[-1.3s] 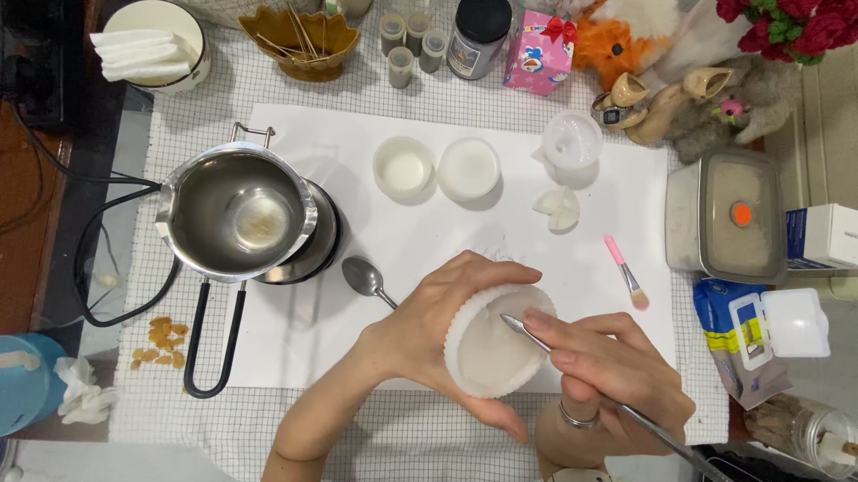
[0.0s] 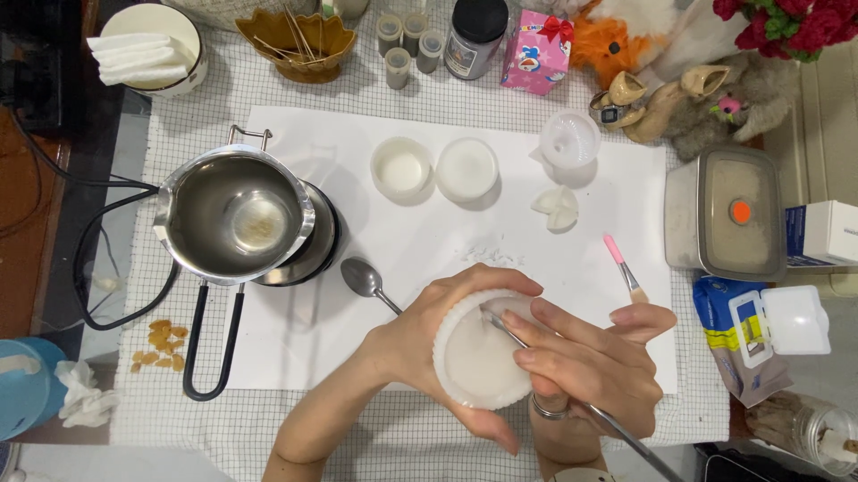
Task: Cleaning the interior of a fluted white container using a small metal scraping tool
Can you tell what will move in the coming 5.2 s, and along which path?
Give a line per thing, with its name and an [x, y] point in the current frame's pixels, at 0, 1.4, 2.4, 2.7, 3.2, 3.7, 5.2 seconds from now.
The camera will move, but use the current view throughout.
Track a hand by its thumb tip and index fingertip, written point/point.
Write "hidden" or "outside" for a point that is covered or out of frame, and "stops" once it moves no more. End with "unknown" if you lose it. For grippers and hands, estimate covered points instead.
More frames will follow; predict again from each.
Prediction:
fluted white round container: [489, 348] [488, 327] [495, 327] [502, 329] [490, 331] [499, 335] [485, 327]
long metal scraping tool: [590, 404] [630, 399] [593, 400] [650, 404] [631, 411] [607, 414] [655, 400]
left hand: [496, 448]/[528, 288] [480, 432]/[514, 264] [513, 426]/[522, 268] [515, 418]/[528, 274] [479, 436]/[519, 271] [499, 433]/[528, 275] [469, 411]/[532, 285]
right hand: [550, 372]/[522, 360] [567, 340]/[544, 346] [540, 350]/[512, 345] [559, 330]/[539, 337] [564, 376]/[549, 356] [566, 374]/[533, 362] [589, 370]/[561, 357]

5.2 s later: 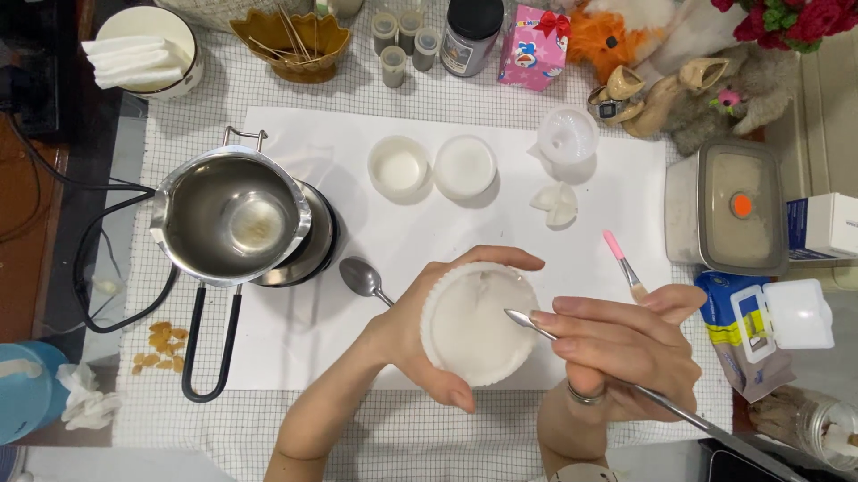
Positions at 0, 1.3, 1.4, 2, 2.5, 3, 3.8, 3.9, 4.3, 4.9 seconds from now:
long metal scraping tool: [650, 395] [613, 398] [612, 398] [616, 399] [673, 357] [603, 407] [577, 405] [572, 405] [634, 392] [652, 356]
left hand: [464, 408]/[527, 281] [489, 440]/[525, 305] [489, 438]/[526, 307] [513, 442]/[528, 285] [478, 405]/[536, 301] [497, 428]/[524, 284] [498, 456]/[512, 281] [498, 461]/[510, 279] [507, 443]/[516, 267] [449, 370]/[533, 280]
right hand: [583, 366]/[556, 353] [555, 365]/[522, 353] [553, 367]/[521, 351] [546, 357]/[525, 343] [611, 347]/[586, 340] [547, 380]/[524, 362] [534, 390]/[515, 361] [526, 381]/[511, 361] [555, 334]/[529, 335] [577, 331]/[576, 322]

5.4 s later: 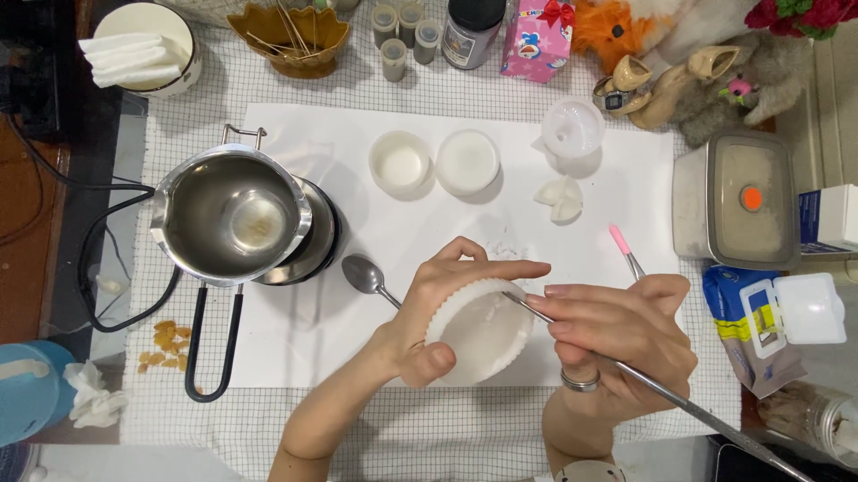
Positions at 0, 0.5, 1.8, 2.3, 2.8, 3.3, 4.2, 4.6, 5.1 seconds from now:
fluted white round container: [480, 332] [468, 334] [471, 317] [468, 343] [493, 343] [481, 323] [461, 332] [433, 370] [452, 368]
long metal scraping tool: [646, 380] [644, 364] [667, 309] [694, 323] [712, 299] [671, 369] [683, 357] [658, 365] [663, 373]
left hand: [452, 353]/[537, 275] [446, 353]/[519, 299] [444, 319]/[517, 285] [436, 380]/[529, 278] [476, 388]/[545, 277] [444, 316]/[528, 270] [425, 326]/[514, 297] [383, 327]/[492, 335] [408, 345]/[508, 328]
right hand: [574, 345]/[555, 330] [563, 345]/[547, 331] [562, 322]/[539, 326] [639, 323]/[619, 311] [659, 284]/[623, 282] [594, 342]/[578, 329] [639, 358]/[626, 339] [605, 348]/[665, 322] [592, 352]/[631, 341]

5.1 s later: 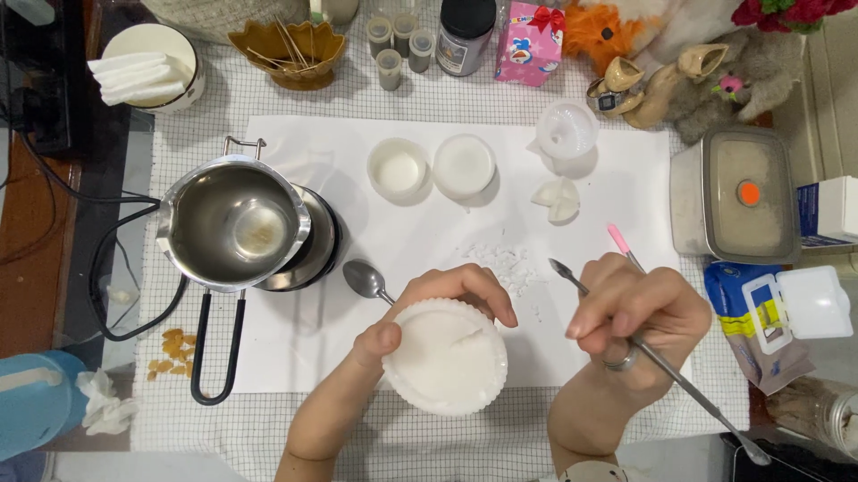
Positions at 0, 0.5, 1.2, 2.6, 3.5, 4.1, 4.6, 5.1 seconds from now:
fluted white round container: [445, 356] [471, 305] [495, 306] [494, 332] [489, 338] [486, 341] [490, 333] [471, 319]
long metal scraping tool: [653, 356] [671, 329] [670, 351] [616, 394] [599, 397] [593, 399] [585, 392] [643, 335]
left hand: [400, 332]/[502, 318] [451, 324]/[505, 245] [504, 378]/[513, 242] [455, 338]/[531, 283] [447, 307]/[537, 304] [448, 306]/[539, 307] [471, 338]/[531, 289] [443, 294]/[521, 287]
right hand: [583, 338]/[622, 327] [645, 349]/[643, 329] [655, 353]/[610, 319] [640, 431]/[579, 384] [629, 440]/[565, 388] [626, 450]/[555, 392] [607, 425]/[539, 385] [686, 350]/[609, 339]

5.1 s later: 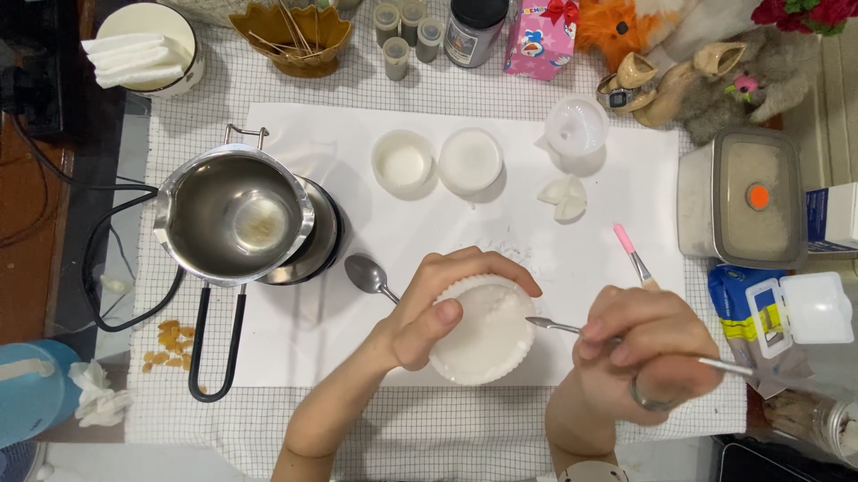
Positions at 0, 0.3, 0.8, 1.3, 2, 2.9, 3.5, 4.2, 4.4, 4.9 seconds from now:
fluted white round container: [481, 329] [471, 324] [464, 317] [460, 318] [461, 322] [479, 324] [488, 337] [483, 316] stops
long metal scraping tool: [657, 349] [606, 403] [604, 394] [597, 394] [582, 395] [579, 397] [669, 334] [613, 389] [602, 388] [598, 389]
left hand: [454, 304]/[531, 295] [438, 299]/[518, 284] [436, 306]/[511, 268] [431, 309]/[508, 270] [437, 318]/[508, 278] [443, 298]/[523, 288] [480, 311]/[547, 298] [469, 296]/[528, 286] [460, 295]/[523, 289] [454, 285]/[531, 292]
right hand: [703, 367]/[621, 351] [622, 437]/[558, 377] [582, 417]/[569, 389] [581, 423]/[566, 386] [564, 421]/[536, 375] [550, 401]/[515, 368] [658, 348]/[637, 338] [589, 410]/[567, 364] [574, 406]/[549, 364] [575, 409]/[545, 363]

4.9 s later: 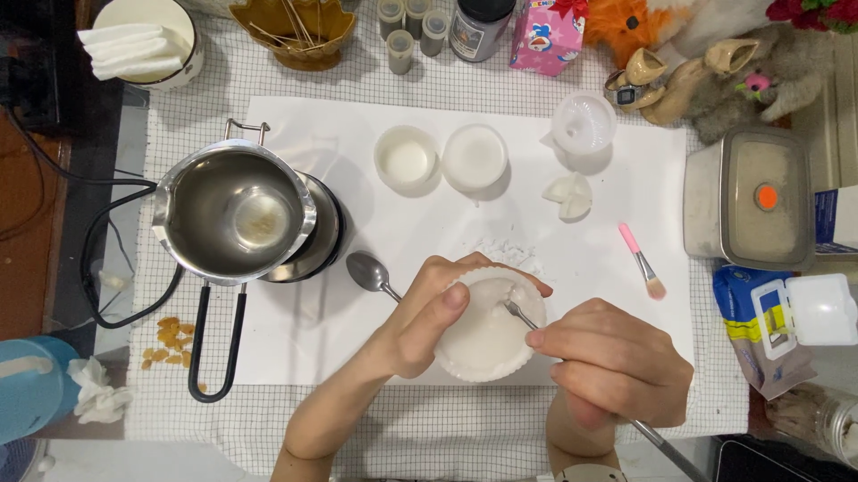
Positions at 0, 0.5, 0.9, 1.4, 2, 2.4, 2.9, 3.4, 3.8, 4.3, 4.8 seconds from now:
fluted white round container: [489, 324] [495, 336] [482, 326] [475, 318] [471, 325] [471, 336] [474, 330] [467, 327] [468, 329] [471, 334] [463, 351]
long metal scraping tool: [610, 398] [665, 384] [660, 374] [621, 397] [589, 396] [601, 398] [674, 402] [628, 394] [617, 397] [595, 399] [646, 411]
left hand: [464, 290]/[540, 296] [485, 294]/[545, 320] [489, 279]/[446, 305] [477, 275]/[441, 308] [471, 279]/[441, 314] [480, 294]/[457, 331] [476, 278]/[437, 307] [471, 277]/[425, 308] [474, 285]/[434, 312] [479, 296]/[447, 327] [468, 306]/[435, 332]
right hand: [587, 419]/[554, 369] [619, 399]/[572, 357] [612, 372]/[564, 348] [591, 404]/[560, 366] [576, 416]/[546, 371] [577, 405]/[548, 368] [672, 419]/[615, 390] [597, 405]/[568, 373] [589, 406]/[562, 372] [573, 405]/[540, 370] [596, 408]/[552, 384]

